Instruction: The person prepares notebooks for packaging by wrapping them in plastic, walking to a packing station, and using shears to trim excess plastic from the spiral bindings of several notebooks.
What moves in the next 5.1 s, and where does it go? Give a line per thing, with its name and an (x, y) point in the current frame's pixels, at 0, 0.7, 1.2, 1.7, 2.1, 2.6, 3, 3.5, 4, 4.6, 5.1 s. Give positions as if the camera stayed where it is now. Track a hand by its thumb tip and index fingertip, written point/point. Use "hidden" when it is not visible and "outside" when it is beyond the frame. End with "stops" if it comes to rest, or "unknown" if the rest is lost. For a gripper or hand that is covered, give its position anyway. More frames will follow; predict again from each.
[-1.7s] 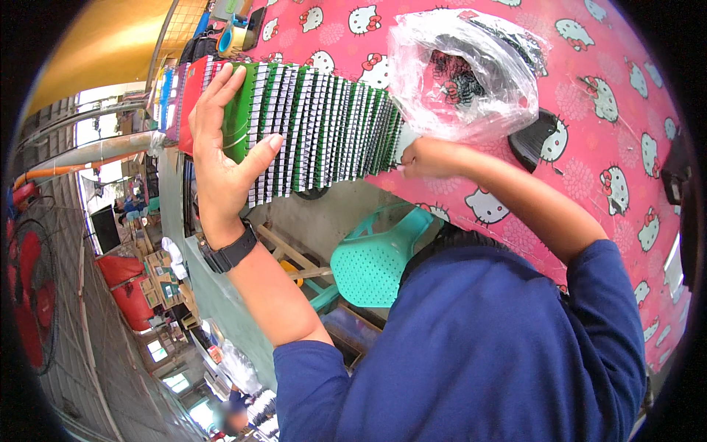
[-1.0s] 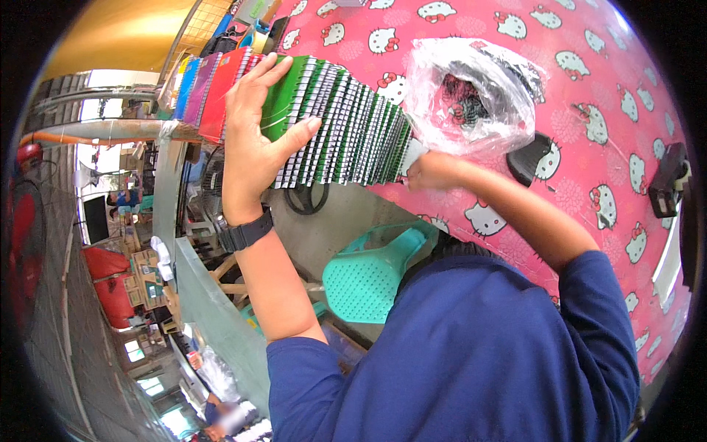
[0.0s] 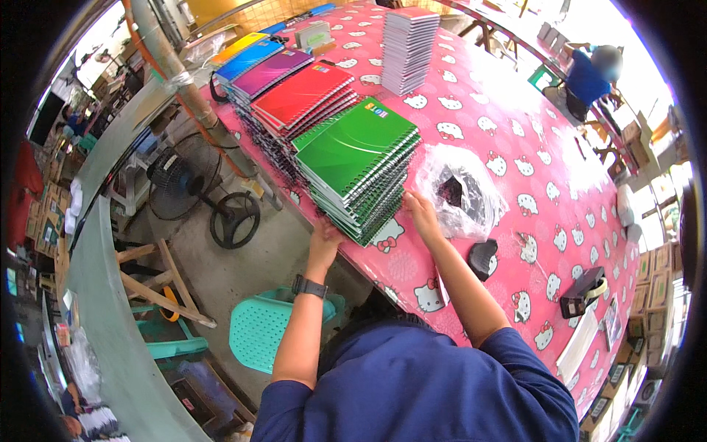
stack of green spiral notebooks: (357, 166) (386, 173) (376, 169) (430, 193) (436, 204) (416, 196) (397, 160) (413, 179) (426, 193) (436, 198) (427, 195)
left hand: (339, 232)/(332, 214) (351, 233)/(347, 216) (332, 192)/(343, 189) (375, 194)/(394, 199) (381, 198)/(392, 203) (377, 179)/(390, 179) (361, 147)/(381, 139) (352, 136)/(373, 134) (368, 187)/(389, 191) (369, 200)/(379, 188) (357, 193)/(377, 183)
right hand: (407, 193)/(399, 193) (415, 196)/(405, 200) (413, 213)/(400, 216) (430, 215)/(418, 211) (437, 209)/(419, 206) (459, 196)/(432, 196) (492, 182)/(454, 181) (510, 175)/(467, 163) (438, 221)/(430, 220) (420, 222)/(414, 218) (438, 207)/(430, 203)

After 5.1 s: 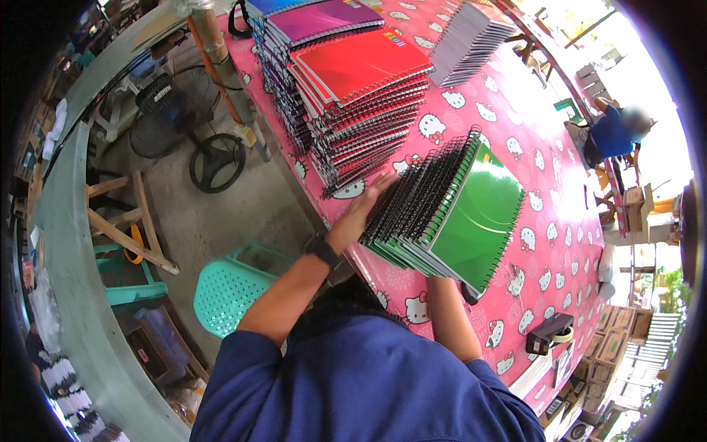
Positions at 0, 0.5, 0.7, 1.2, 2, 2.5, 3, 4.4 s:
stack of green spiral notebooks: (447, 212) (448, 213) (449, 205) (441, 195) (427, 188) (420, 180) (409, 181) (373, 175)
left hand: (373, 189)/(393, 177) (351, 219)/(373, 212) (353, 218)/(373, 211) (360, 219)/(369, 209) (337, 214)/(355, 200) (349, 211)/(360, 209) (354, 218)/(350, 209) (340, 195)/(346, 188)
right hand: (445, 217)/(437, 210) (453, 211)/(444, 204) (454, 209)/(444, 201) (455, 203)/(443, 197) (455, 201)/(437, 192) (422, 178)/(410, 179) (405, 179)/(396, 178) (419, 212)/(402, 214)

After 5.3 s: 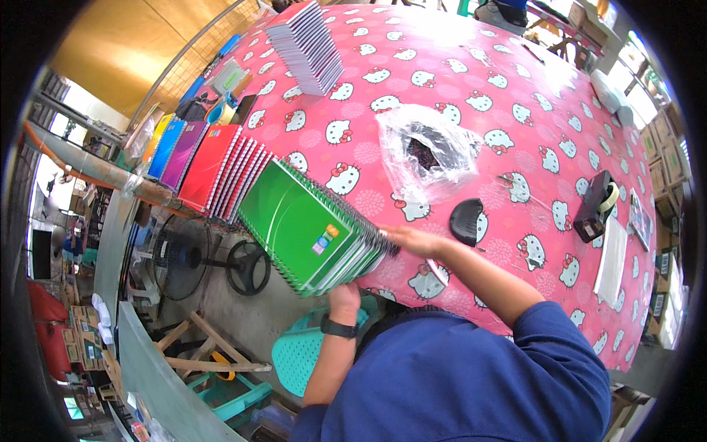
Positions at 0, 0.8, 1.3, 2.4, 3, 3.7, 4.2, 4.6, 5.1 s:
stack of green spiral notebooks: (312, 230) (313, 190) (320, 183) (306, 186) stops
pink-handled cutting pliers: (437, 270) (437, 270) hidden (411, 230) (340, 240) stops
left hand: (331, 263)/(335, 249) (288, 213)/(299, 207) (281, 225)/(287, 212) (344, 248)/(320, 256) (305, 245)/(276, 231) (292, 244)/(280, 234) (292, 245)/(278, 236) (295, 246)/(278, 237) (298, 245)/(282, 241)
right hand: (380, 235)/(371, 228) (333, 269)/(351, 260) (395, 268)/(411, 225) (415, 247)/(410, 224) (357, 247)/(354, 220) (353, 244)/(352, 215) (357, 242)/(350, 211) (351, 244)/(351, 217) (350, 244)/(353, 219)

